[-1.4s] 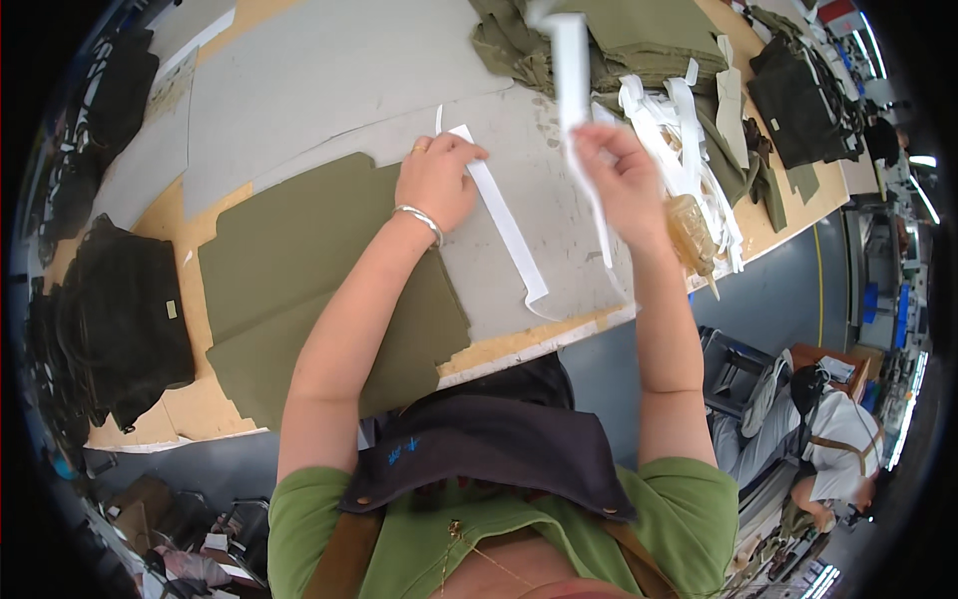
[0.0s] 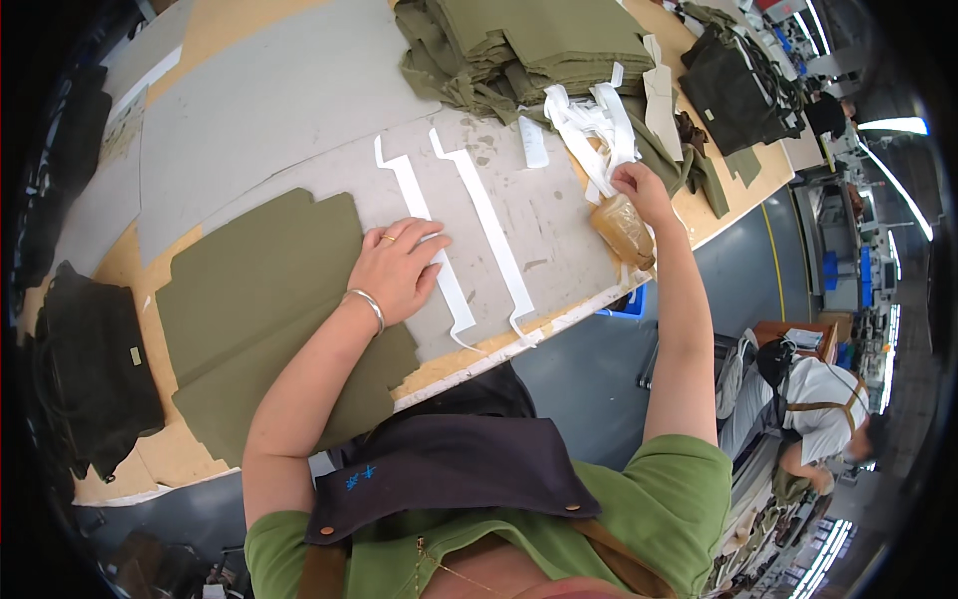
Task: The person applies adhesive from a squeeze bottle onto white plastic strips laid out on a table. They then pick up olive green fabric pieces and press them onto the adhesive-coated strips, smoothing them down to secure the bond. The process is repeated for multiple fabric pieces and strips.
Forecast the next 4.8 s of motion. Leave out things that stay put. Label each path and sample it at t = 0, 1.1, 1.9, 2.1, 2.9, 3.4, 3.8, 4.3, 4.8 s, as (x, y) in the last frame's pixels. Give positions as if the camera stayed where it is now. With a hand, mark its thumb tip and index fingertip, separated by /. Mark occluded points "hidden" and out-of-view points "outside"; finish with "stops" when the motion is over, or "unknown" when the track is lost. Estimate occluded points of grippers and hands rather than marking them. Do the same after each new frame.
white plastic strip: hidden hidden hidden hidden hidden (635, 117) (513, 211) (526, 237) (526, 237)
left hand: (428, 269)/(444, 244) (484, 269)/(496, 238) (483, 271)/(496, 239) (475, 269)/(491, 238) unknown
right hand: (614, 186)/(617, 179) (614, 190)/(615, 179) (626, 164)/(629, 162) (625, 112)/(628, 102) (608, 189)/(610, 186) (635, 96)/(640, 97) (523, 219)/(525, 210) (626, 183)/(627, 174) (642, 160)/(642, 157)

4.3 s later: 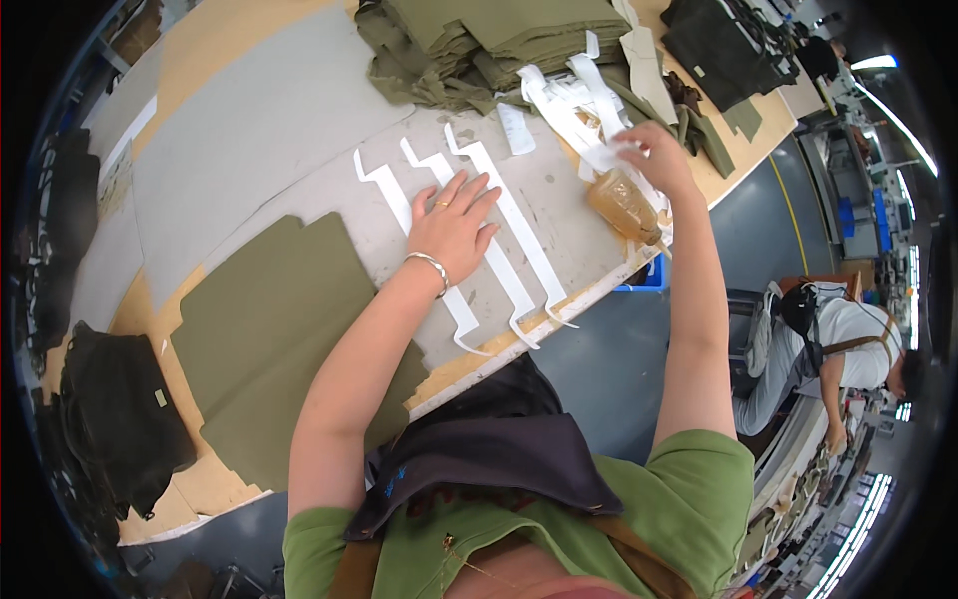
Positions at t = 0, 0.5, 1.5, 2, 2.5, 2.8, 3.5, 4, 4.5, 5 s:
white plastic strip: hidden (611, 118) (626, 166) (544, 188) (560, 219) (555, 208) stops
amber glue squeeze bottle: (624, 207) (624, 207) (624, 207) (624, 207) (624, 207) (622, 210) (641, 100) (412, 91) (402, 90) (409, 86)
left hand: (487, 228)/(494, 194) (488, 228)/(495, 194) (534, 169)/(533, 136) (479, 183)/(497, 168) (519, 211)/(531, 179) (451, 294)/(453, 250) (390, 220)/(373, 178) (393, 221)/(372, 186) stops
right hand: (620, 154)/(619, 144) (632, 128)/(632, 125) (641, 205)/(634, 193) (556, 198)/(549, 191) (585, 237)/(582, 224) (641, 201)/(646, 179) (649, 108)/(621, 94) (433, 78)/(425, 87) (414, 75)/(418, 85) (426, 69)/(422, 78)

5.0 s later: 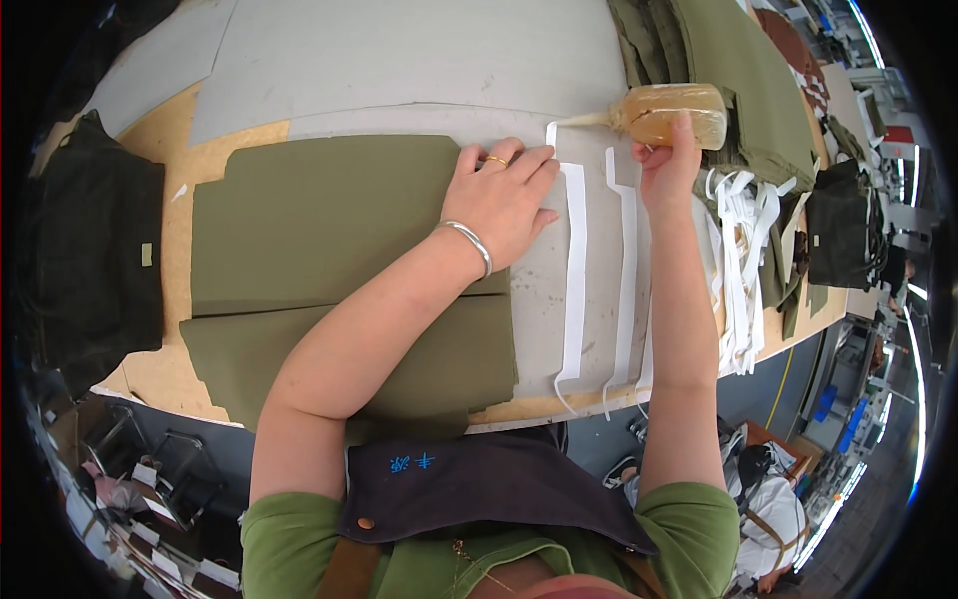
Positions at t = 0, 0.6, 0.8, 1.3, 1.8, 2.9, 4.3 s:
amber glue squeeze bottle: (674, 117) (657, 107) (659, 119) (666, 139) (684, 147) (679, 322) (773, 279)
left hand: (543, 209)/(549, 166) (542, 209)/(548, 168) (541, 207)/(546, 166) (536, 205)/(540, 169) (556, 217)/(540, 174) (539, 274)/(564, 256) (568, 252)/(607, 234)
right hand: (684, 109)/(661, 104) (665, 100)/(647, 99) (664, 117)/(650, 109) (659, 144)/(665, 123) (693, 135)/(672, 137) (687, 312)/(671, 296) (797, 298)/(770, 247)

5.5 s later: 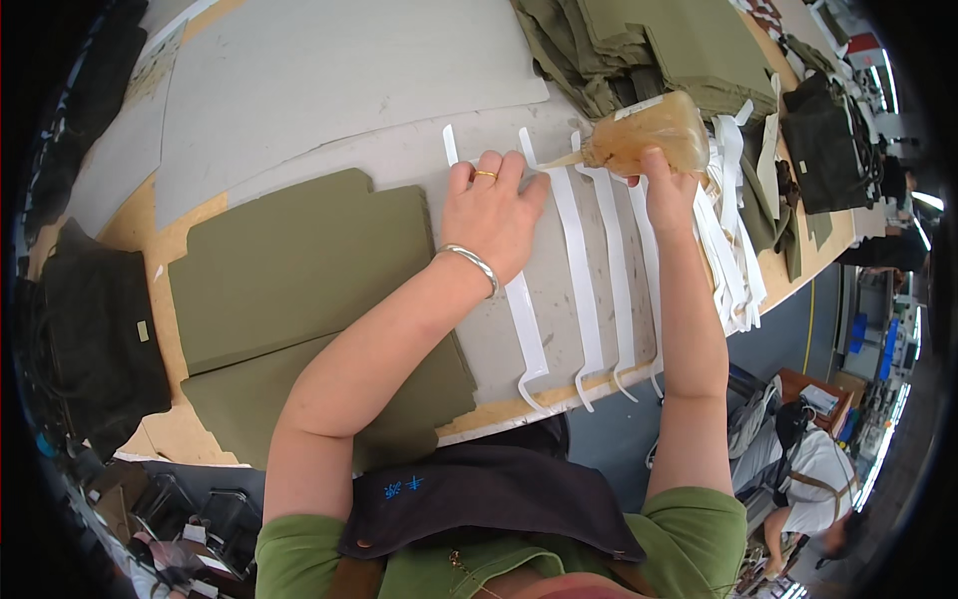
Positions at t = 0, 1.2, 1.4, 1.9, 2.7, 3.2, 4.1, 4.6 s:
amber glue squeeze bottle: (650, 136) (681, 248) (687, 295) (672, 325) (755, 229) (671, 122) (693, 157) (702, 192)
left hand: (526, 209)/(538, 182) (532, 215)/(554, 204) (542, 320)/(575, 316) (545, 331)/(576, 329) (566, 237)/(591, 217) (564, 212)/(574, 183) (574, 216)/(584, 189) (570, 212)/(582, 188)
right hand: (639, 139)/(650, 119) (692, 239)/(668, 242) (702, 286)/(680, 279) (683, 325)/(663, 310) (792, 248)/(753, 206) (676, 113)/(660, 115) (689, 155)/(688, 144) (712, 181)/(690, 186)

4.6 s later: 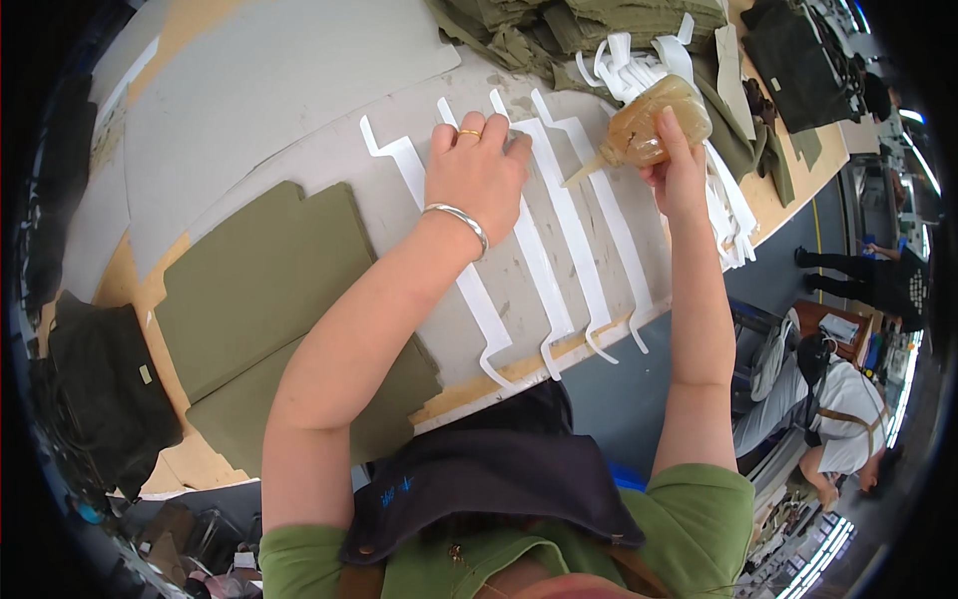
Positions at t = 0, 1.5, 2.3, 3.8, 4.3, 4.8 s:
amber glue squeeze bottle: (657, 123) (681, 312) (638, 66) (695, 143) (725, 244) (712, 294)
left hand: (513, 173)/(521, 145) (542, 304)/(580, 299) (544, 172)/(547, 142) (547, 169)/(559, 142) (569, 196)/(590, 181) (585, 288)/(616, 285)
right hand: (664, 108)/(644, 120) (713, 311)/(680, 289) (641, 56)/(628, 63) (702, 132)/(683, 141) (739, 238)/(722, 232) (732, 292)/(711, 278)

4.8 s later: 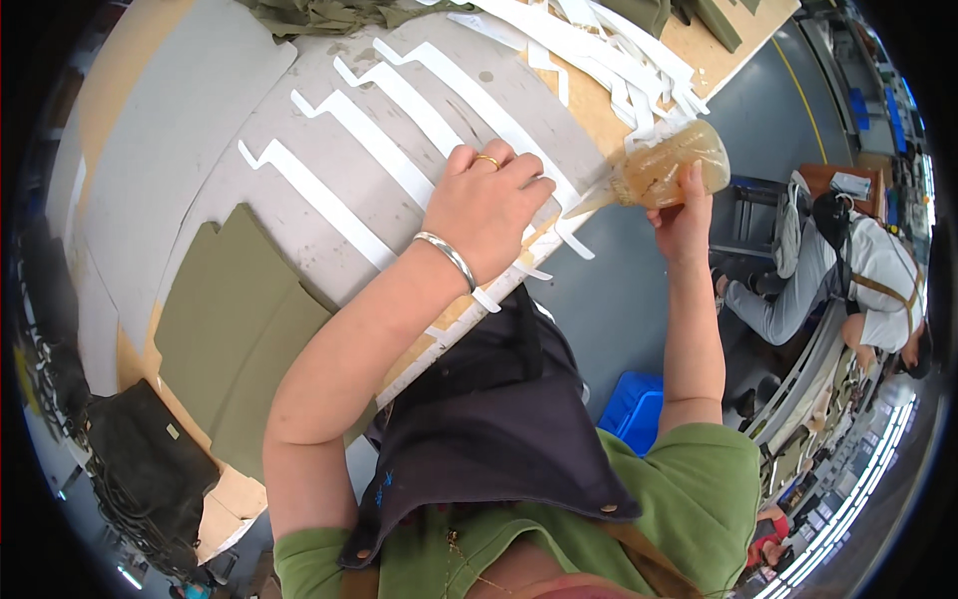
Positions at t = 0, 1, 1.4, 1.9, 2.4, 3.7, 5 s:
white plastic strip: (344, 222) (359, 204) (349, 216) (219, 317) (218, 297) (220, 254) (205, 270)
amber glue squeeze bottle: (672, 166) (617, 100) (602, 78) stops
left hand: (506, 205)/(543, 190) (378, 274)/(380, 262) (358, 287)/(353, 284) (235, 410)/(118, 391) (183, 381)/(181, 378) (181, 339)/(181, 342) (191, 381)/(181, 376)
right hand: (692, 157)/(666, 149) (628, 127)/(649, 71) (430, 212)/(371, 188) (175, 332)/(151, 341) (226, 288)/(228, 272) (234, 220)/(240, 193) (202, 325)/(180, 308)

